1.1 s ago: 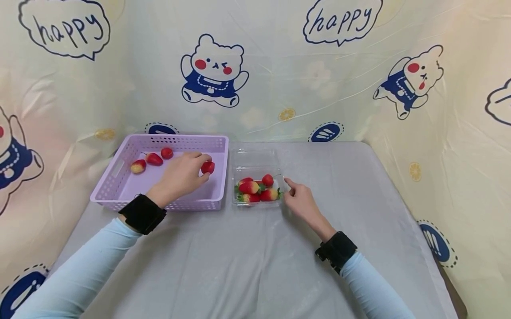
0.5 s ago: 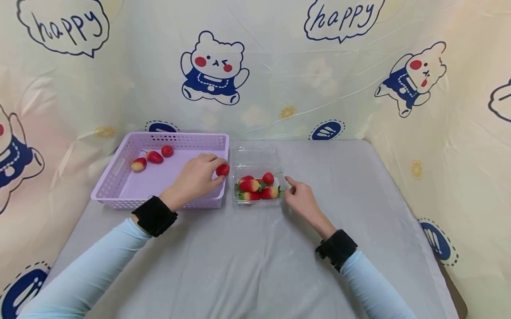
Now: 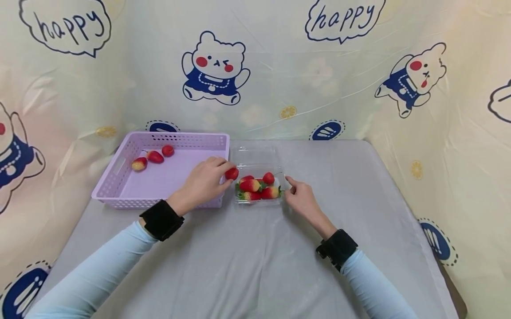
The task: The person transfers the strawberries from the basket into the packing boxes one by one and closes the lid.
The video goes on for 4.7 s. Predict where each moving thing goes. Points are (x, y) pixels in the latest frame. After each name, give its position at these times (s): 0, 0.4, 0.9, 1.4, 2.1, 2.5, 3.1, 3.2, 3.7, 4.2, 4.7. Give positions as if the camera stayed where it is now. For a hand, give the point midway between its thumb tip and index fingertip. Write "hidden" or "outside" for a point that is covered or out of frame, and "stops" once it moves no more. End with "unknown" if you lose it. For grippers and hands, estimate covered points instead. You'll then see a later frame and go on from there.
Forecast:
small red strawberry: (232, 174) (240, 180) (251, 186) (256, 190) (262, 193) stops
left hand: (227, 177) (235, 182) (245, 186) (252, 192) (256, 194) (256, 195) (255, 197) (256, 197) (254, 189) (250, 174) (235, 155)

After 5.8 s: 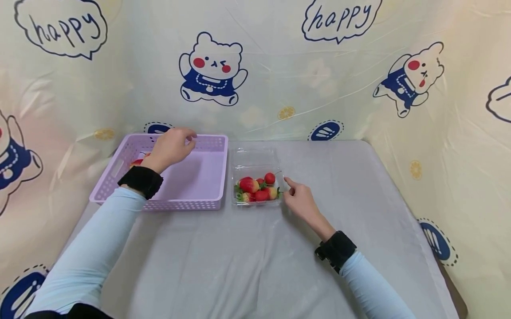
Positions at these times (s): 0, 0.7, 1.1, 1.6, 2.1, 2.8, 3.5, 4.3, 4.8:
small red strawberry: (166, 151) (166, 151) (166, 151) (167, 154) (167, 155) (170, 157) (173, 164) stops
left hand: (187, 139) (169, 141) (160, 152) (159, 155) (157, 157) (161, 160) (165, 165) stops

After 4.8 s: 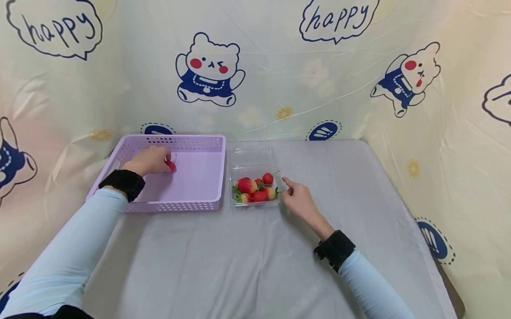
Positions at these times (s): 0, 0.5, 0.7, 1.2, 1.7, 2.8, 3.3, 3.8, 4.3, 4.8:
small red strawberry: (171, 165) (172, 162) (173, 161) (181, 161) (186, 163) (201, 167) (211, 166) (223, 170) (235, 173) (246, 179)
left hand: (162, 167) (163, 163) (166, 163) (174, 163) (181, 163) (196, 169) (206, 168) (218, 172) (230, 176) (241, 181)

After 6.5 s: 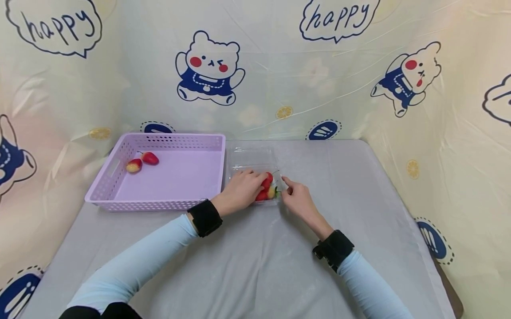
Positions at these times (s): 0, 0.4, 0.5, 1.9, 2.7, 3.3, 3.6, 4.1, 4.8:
left hand: (258, 184) (259, 182) (260, 182) (258, 181) (255, 169) (244, 155) (232, 150) (217, 142) (194, 140)

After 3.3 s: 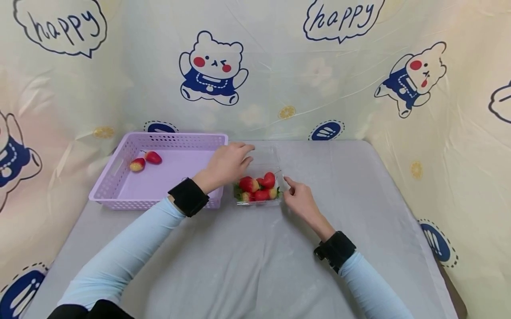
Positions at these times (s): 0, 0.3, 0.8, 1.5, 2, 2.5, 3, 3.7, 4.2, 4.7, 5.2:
long pointed red strawberry: (153, 158) (153, 158) (153, 158) (153, 158) (153, 158) hidden hidden (165, 160) (168, 159) stops
left hand: (246, 155) (235, 150) (219, 142) (197, 140) (181, 142) (166, 145) (156, 150) (149, 154) (156, 156) (160, 160) (162, 159)

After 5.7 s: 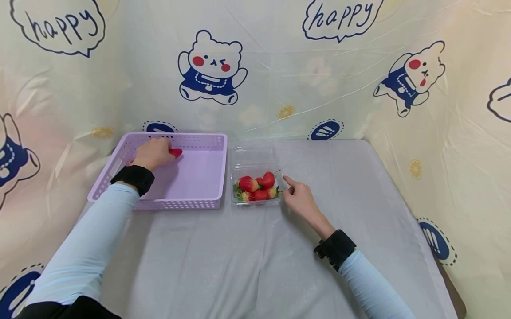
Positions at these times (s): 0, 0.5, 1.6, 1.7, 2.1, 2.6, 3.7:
long pointed red strawberry: (174, 152) (182, 151) (197, 149) (199, 150) (201, 151) (209, 152) (230, 160)
left hand: (165, 155) (172, 152) (185, 152) (186, 152) (189, 152) (198, 154) (219, 161)

